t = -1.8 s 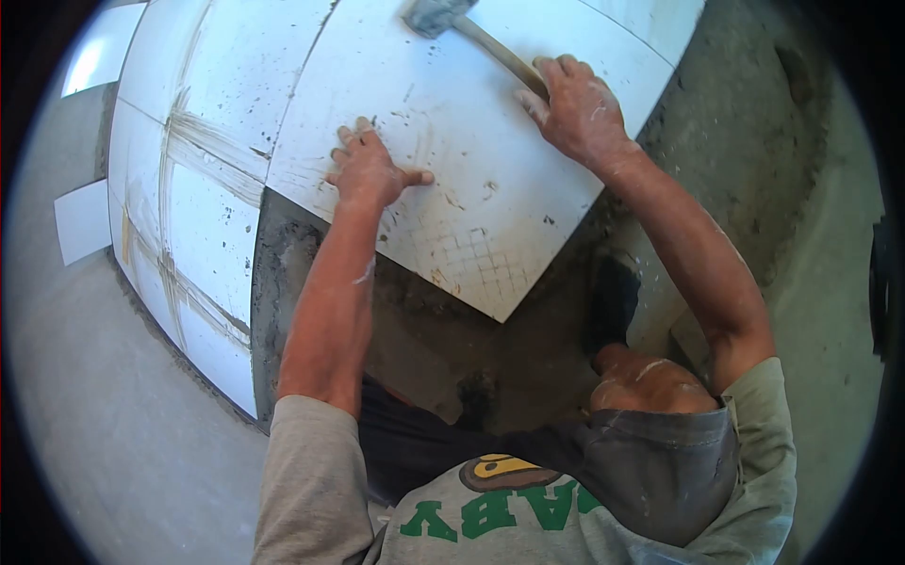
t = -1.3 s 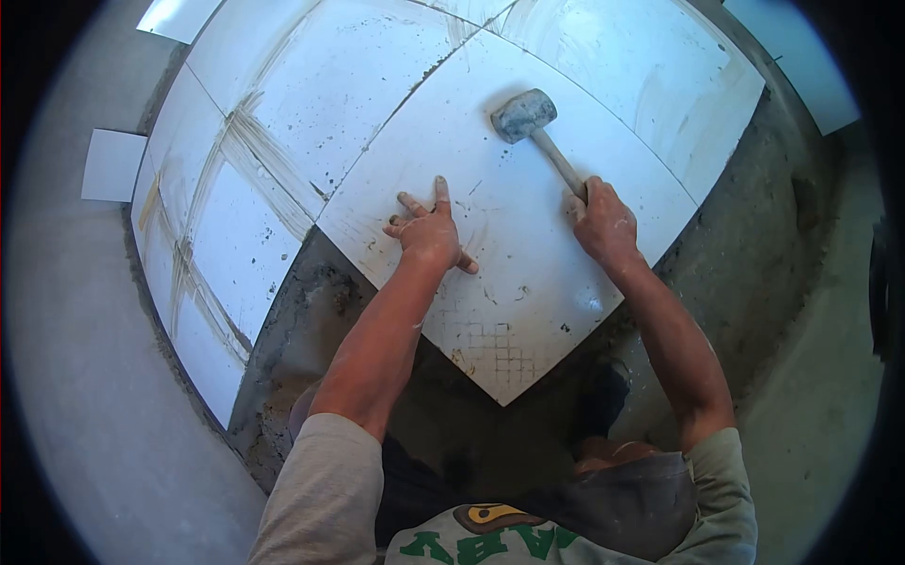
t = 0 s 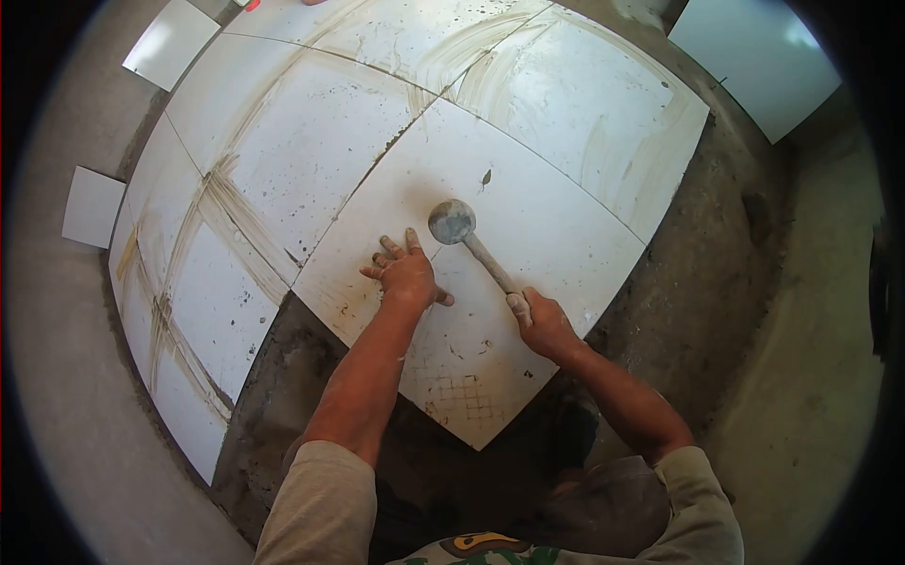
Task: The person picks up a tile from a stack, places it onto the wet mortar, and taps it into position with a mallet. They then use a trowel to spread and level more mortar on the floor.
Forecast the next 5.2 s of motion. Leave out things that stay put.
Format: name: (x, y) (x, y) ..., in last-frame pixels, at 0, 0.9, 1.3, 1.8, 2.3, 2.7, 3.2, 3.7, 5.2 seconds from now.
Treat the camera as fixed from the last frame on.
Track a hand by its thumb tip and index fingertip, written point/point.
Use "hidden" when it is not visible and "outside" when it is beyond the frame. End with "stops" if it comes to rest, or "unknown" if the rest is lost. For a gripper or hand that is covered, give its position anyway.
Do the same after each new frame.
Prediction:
rubber mallet with wooden handle: (478, 251) (483, 257) (480, 249) (503, 257) (511, 210) (504, 209) (511, 218) stops
right hand: (509, 297)/(524, 305) (521, 318)/(533, 321) (513, 310)/(519, 315) (527, 318)/(533, 330) (548, 256)/(561, 255) (570, 277)/(583, 252) (676, 517)/(694, 498) unknown

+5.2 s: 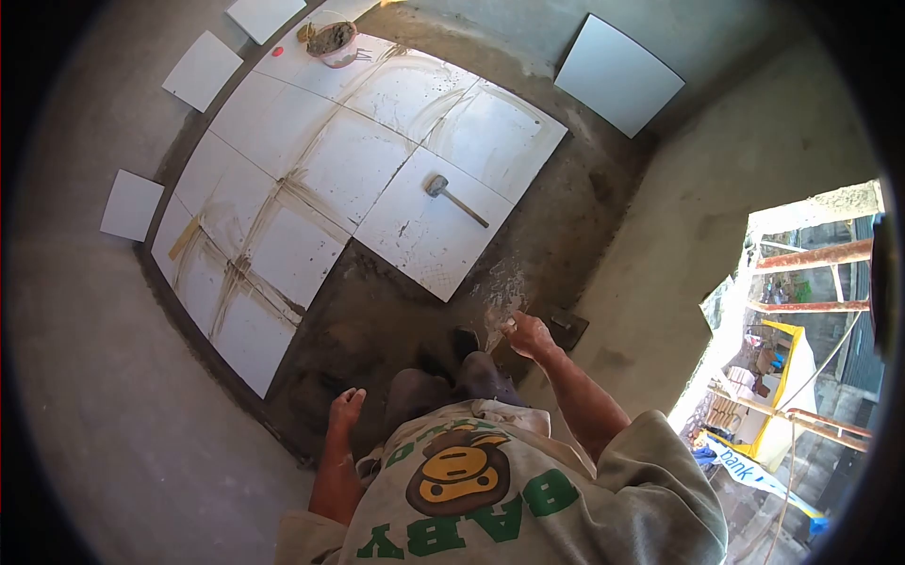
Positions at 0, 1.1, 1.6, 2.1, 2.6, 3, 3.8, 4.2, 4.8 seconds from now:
white plastic bucket with a tool inside: hidden (379, 475) (379, 475) (379, 475) (379, 475) (379, 475) (371, 481) (382, 474) (339, 480)
left hand: (361, 392)/(355, 392) (363, 522)/(365, 515) (350, 541)/(353, 533) (378, 532)/(375, 529) (398, 543)/(400, 539) (390, 541)/(397, 539) (362, 505)/(351, 503) (376, 499)/(378, 497) (323, 498)/(328, 499)
right hand: (502, 328)/(512, 321) (454, 329)/(466, 325) (404, 384)/(417, 377) (389, 387)/(403, 375) (418, 330)/(427, 328) (400, 327)/(409, 320) (346, 415)/(353, 405) (327, 439)/(334, 429) (320, 466)/(328, 457)

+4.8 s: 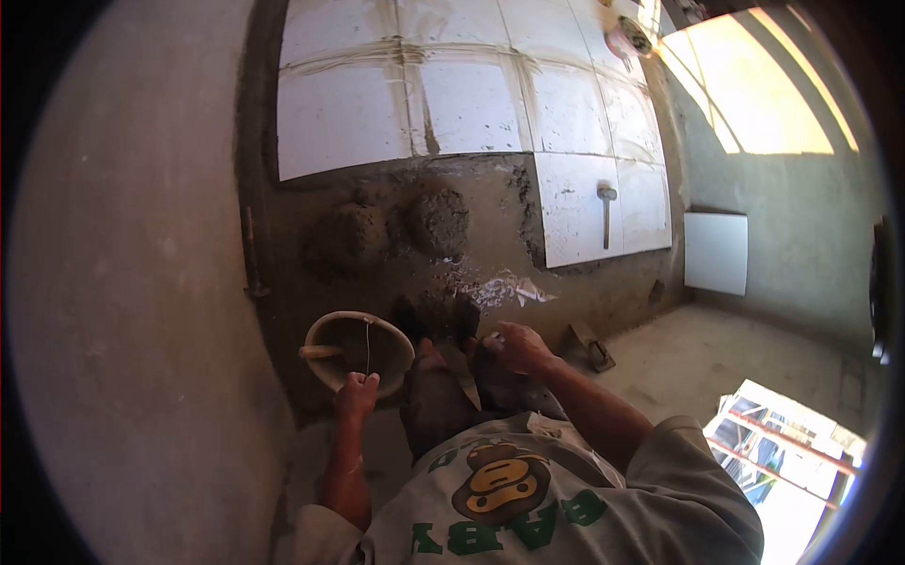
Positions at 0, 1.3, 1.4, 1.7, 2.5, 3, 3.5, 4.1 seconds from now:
white plastic bucket with a tool inside: (358, 355) (544, 344) (548, 349) (547, 343) (542, 327) stops
rectangular steel trowel: (590, 347) (590, 347) (590, 347) (590, 347) (600, 352) (542, 240) (464, 176) (428, 186)
left hand: (377, 376)/(364, 379) (473, 361)/(467, 350) (475, 363)/(469, 354) (466, 349)/(456, 344) (456, 305)/(446, 303) (445, 244)/(440, 239) (420, 275)/(413, 260) (431, 287)/(424, 268)
right hand: (490, 342)/(493, 335) (553, 348)/(551, 354) (561, 353)/(558, 360) (572, 347)/(567, 354) (609, 364)/(616, 358) (548, 256)/(554, 253) (472, 194)/(470, 194) (442, 205)/(443, 208)

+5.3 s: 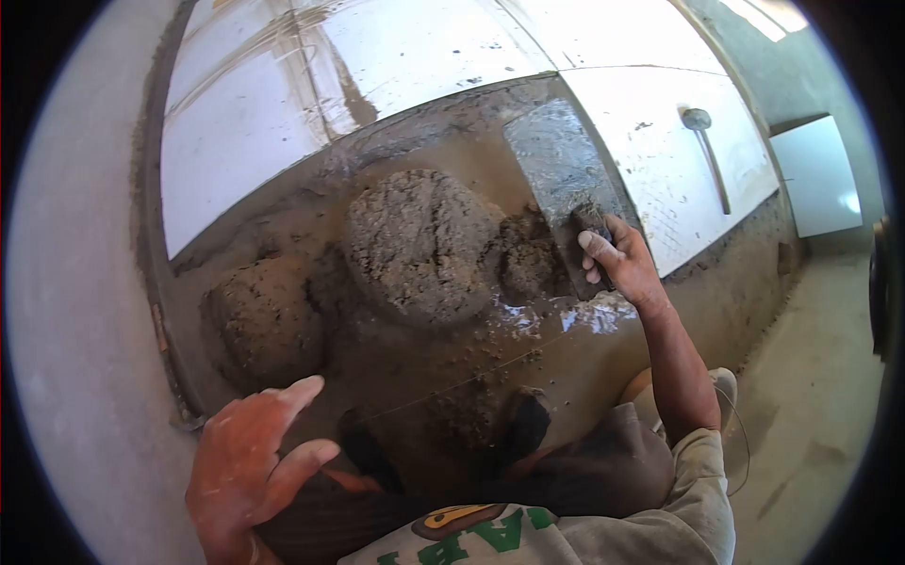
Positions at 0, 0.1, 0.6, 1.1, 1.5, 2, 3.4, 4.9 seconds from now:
rectangular steel trowel: (568, 195) (522, 192) (635, 280) (444, 316) (484, 294) (500, 185) (613, 143) (607, 122)
left hand: (331, 453)/(305, 383) (338, 452)/(314, 383) (292, 461)/(264, 393) (285, 496)/(255, 428) (298, 495)/(268, 423) (292, 479)/(264, 408) (362, 455)/(332, 386) (383, 426)/(346, 366)
right hand: (583, 232)/(586, 237) (547, 238)/(560, 244) (657, 302)/(678, 292) (432, 339)/(459, 331) (499, 318)/(527, 309) (520, 200)/(534, 195) (587, 160)/(607, 159) (622, 107)/(622, 124)

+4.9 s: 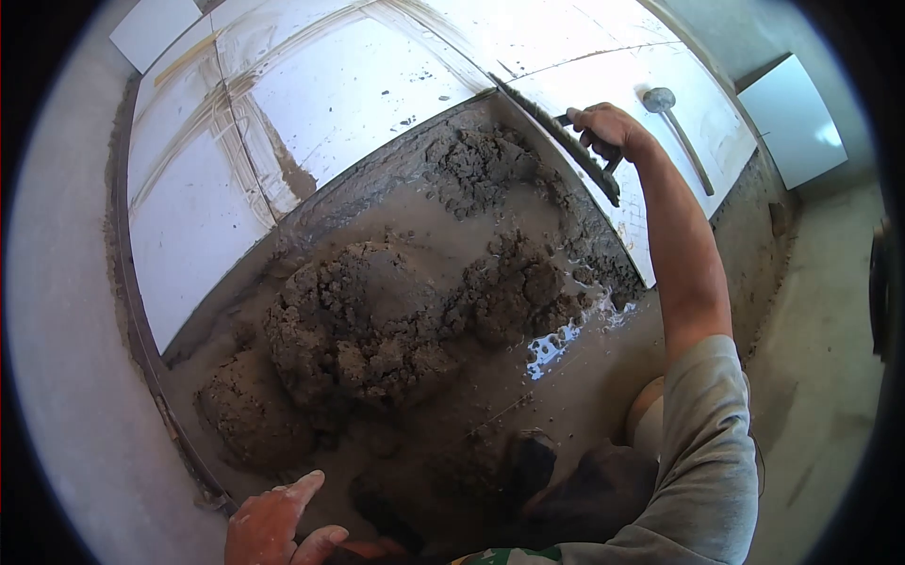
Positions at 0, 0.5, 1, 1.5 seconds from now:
rectangular steel trowel: (557, 136) (549, 136) (650, 265) (676, 317)
left hand: (350, 535)/(314, 477) (355, 515)/(318, 464) (318, 528)/(302, 480) (305, 556)/(285, 505)
right hand: (570, 114)/(574, 133) (554, 109)/(567, 130) (665, 243)/(670, 262) (686, 290)/(693, 310)

